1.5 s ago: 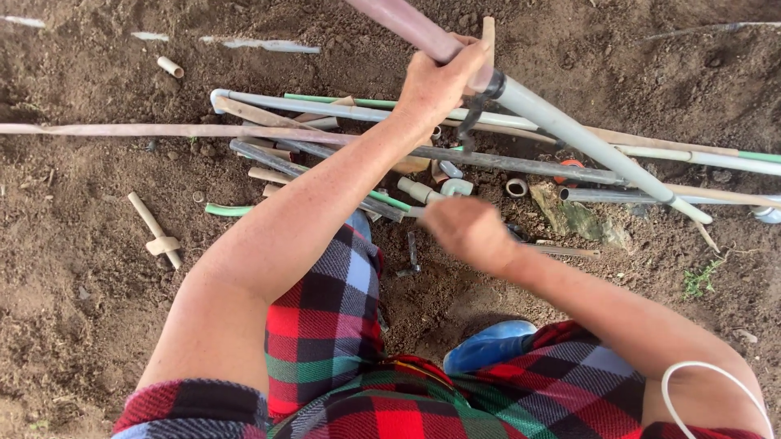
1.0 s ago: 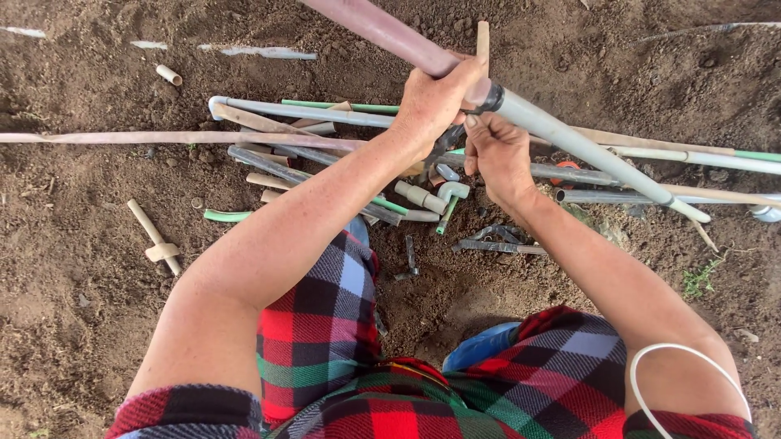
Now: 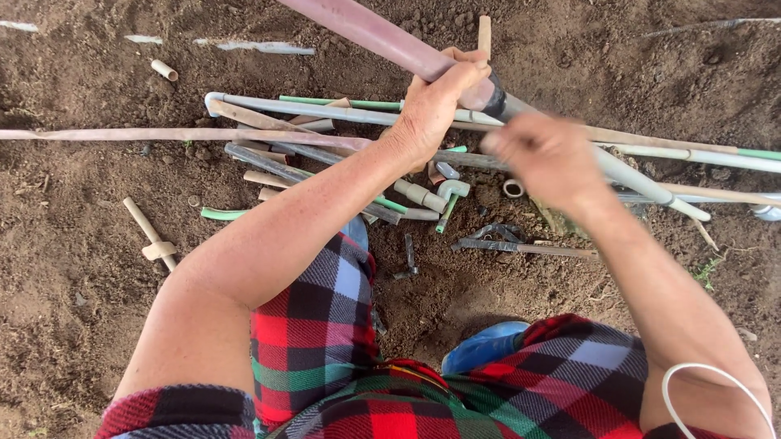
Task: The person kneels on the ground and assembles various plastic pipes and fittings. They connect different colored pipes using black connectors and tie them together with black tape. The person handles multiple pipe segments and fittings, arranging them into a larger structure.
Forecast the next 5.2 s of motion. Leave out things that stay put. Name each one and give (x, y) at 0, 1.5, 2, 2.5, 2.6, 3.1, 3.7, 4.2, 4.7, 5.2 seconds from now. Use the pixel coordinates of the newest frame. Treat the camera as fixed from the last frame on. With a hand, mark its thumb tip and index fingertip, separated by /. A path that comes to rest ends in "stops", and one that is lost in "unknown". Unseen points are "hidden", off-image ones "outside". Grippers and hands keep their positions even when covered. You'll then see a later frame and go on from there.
short pink hose with pale blue tip: (360, 27) (366, 20) (358, 16) (359, 24) (352, 21) (355, 27) (318, 28) (361, 23) (363, 26) (355, 29)
long gray pipe with white extension: (628, 174) (638, 186) (628, 179) (654, 191) (598, 158) (590, 160) (604, 163) (629, 179) (632, 181) (630, 175)
black rubber strip: (498, 101) (454, 152) (447, 147) (501, 105) (498, 103) (513, 118) (536, 64) (451, 174) (459, 120) (459, 159)
left hand: (483, 72)/(476, 76) (471, 70)/(469, 73) (474, 59)/(476, 70) (480, 65)/(482, 72) (484, 67)/(488, 77) (508, 82)/(516, 86) (475, 78)/(479, 88) (469, 53)/(475, 69) (472, 51)/(478, 73) (482, 55)/(485, 82)
right hand: (487, 143)/(492, 159) (436, 194)/(423, 195) (414, 259)/(411, 261) (548, 75)/(534, 88) (538, 66)/(517, 94) (509, 75)/(483, 113) outside/(568, 10) (437, 229)/(417, 227) (467, 190)/(456, 186) (462, 135)/(457, 134)

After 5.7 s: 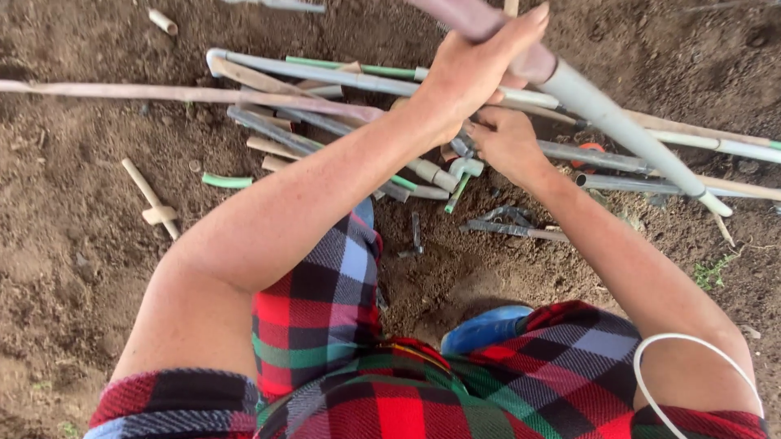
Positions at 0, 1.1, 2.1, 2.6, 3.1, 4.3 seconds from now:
short pink hose with pale blue tip: (451, 10) (444, 9) (292, 5) (306, 89) (274, 104) (213, 89)
long gray pipe with white extension: (653, 152) (622, 135) (757, 178) (752, 158) (737, 147) (740, 155)
black rubber strip: (464, 144) hidden (351, 167) stops
left hand: (546, 18)/(544, 56) (517, 12)/(519, 45) (502, 151)/(495, 139) (456, 134)/(455, 114) (436, 136)/(438, 122) (347, 134)/(347, 117)
right hand: (465, 132)/(465, 141) (400, 143)/(411, 151) (614, 134)/(607, 109) (604, 149)/(577, 123) (606, 143)/(578, 119) (636, 138)/(630, 125)

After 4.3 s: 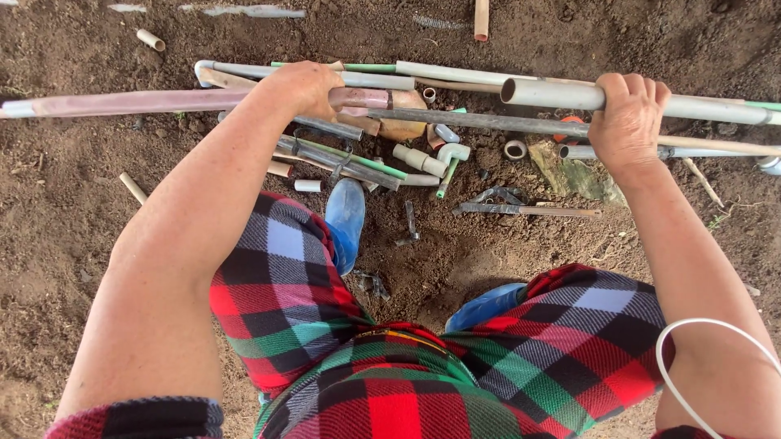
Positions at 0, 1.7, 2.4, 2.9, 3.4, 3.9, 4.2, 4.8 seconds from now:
short pink hose with pale blue tip: (201, 100) (259, 183) stops
long gray pipe with white extension: (702, 109) (503, 42) (362, 58) (396, 34) (420, 23) (330, 19) (296, 64) (272, 62)
long dark pipe with pink and tan hose ends: (476, 121) (476, 121) (476, 121) (470, 121) (467, 125) (458, 158) (455, 202) (403, 161)
left hand: (331, 126)/(329, 110) (413, 48)/(392, 9) (337, 78)/(361, 43) (345, 83)/(362, 37) (345, 87)/(363, 48) (302, 92)/(312, 63) (306, 116)/(314, 95) (278, 109)/(279, 86)
right hand: (605, 105)/(597, 93) outside/(747, 56) (597, 113)/(602, 107) (504, 139)/(495, 125) (502, 132)/(497, 122) (535, 162)/(529, 154) (538, 225)/(532, 216) (412, 134)/(414, 128)

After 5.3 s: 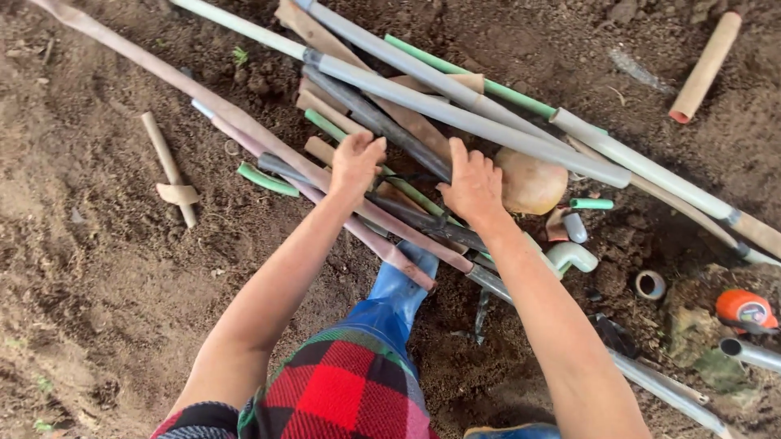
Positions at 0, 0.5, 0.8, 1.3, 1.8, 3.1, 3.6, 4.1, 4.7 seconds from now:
long gray pipe with white extension: (393, 93) (393, 93) (393, 93) (393, 73) (420, 67) (371, 99) (375, 83) (389, 84) (391, 87)
short dark gray pipe: (376, 119) (322, 170) (247, 224) (257, 215) (257, 246) (291, 282) stops
long flattened tan hose: (372, 85) (301, 135) (251, 227) (257, 228) (263, 226) stops
light gray pipe with elbow: (421, 73) (421, 73) (421, 73) (412, 65) (216, 179) (223, 205) stops
medium tan hose: (327, 154) (327, 154) (327, 154) (327, 154) (327, 154) (327, 154) (327, 154) (327, 154) (388, 194)
small dark gray pipe stub: hidden (364, 83) (364, 83) (364, 83) (364, 83) (364, 83) (364, 90) (342, 94) hidden
left hand: (384, 142)/(366, 137) (346, 146)/(336, 160) (260, 207)/(257, 219) (275, 213)/(218, 215) (264, 219)/(234, 201) (421, 157)/(423, 146) (365, 102)/(351, 84) (341, 113)/(322, 111) (328, 163)/(349, 143)
right hand: (443, 189)/(455, 142) (372, 257)/(385, 219) (545, 154)/(548, 146) (511, 156)/(532, 138) (337, 267)/(356, 251) (549, 192)/(548, 166) (546, 194)/(544, 166) (545, 194)/(544, 165) (539, 192)/(547, 165)

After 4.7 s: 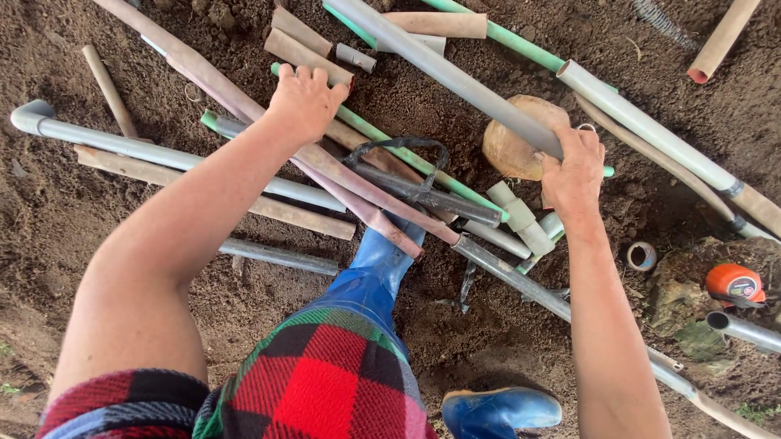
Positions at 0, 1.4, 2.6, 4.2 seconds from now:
long gray pipe with white extension: (378, 27) (364, 20) (339, 30) (348, 37)
black rubber strip: (409, 144) (409, 144) (409, 144) (416, 41)
thin green pipe: (388, 143) (214, 206) (243, 223) (243, 223)
medium tan hose: (372, 154) (198, 192) (236, 236) (236, 236)
left hand: (305, 115)/(328, 94) (146, 205)/(156, 185) (502, 136)/(520, 112) outside
right hand: (537, 157)/(548, 127) (536, 157)/(547, 129) (562, 268)/(567, 263) (736, 174)/(761, 151)

